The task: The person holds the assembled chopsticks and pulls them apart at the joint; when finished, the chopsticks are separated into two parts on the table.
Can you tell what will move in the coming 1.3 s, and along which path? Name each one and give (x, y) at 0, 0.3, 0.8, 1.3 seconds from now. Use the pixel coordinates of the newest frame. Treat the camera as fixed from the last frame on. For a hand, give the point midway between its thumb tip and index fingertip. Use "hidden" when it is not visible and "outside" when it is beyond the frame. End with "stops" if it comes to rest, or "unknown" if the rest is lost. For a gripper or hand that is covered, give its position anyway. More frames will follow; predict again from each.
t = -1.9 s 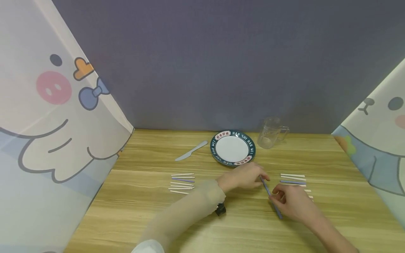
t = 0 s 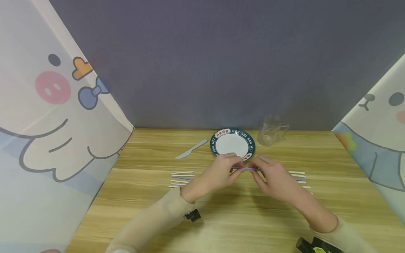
purple chopstick half: (237, 167) (230, 167) (209, 168) (192, 176)
purple chopstick half: (256, 169) (259, 169) (272, 170) (288, 178)
left hand: (245, 172) (238, 172) (214, 173) (197, 180)
right hand: (253, 173) (256, 173) (270, 176) (285, 182)

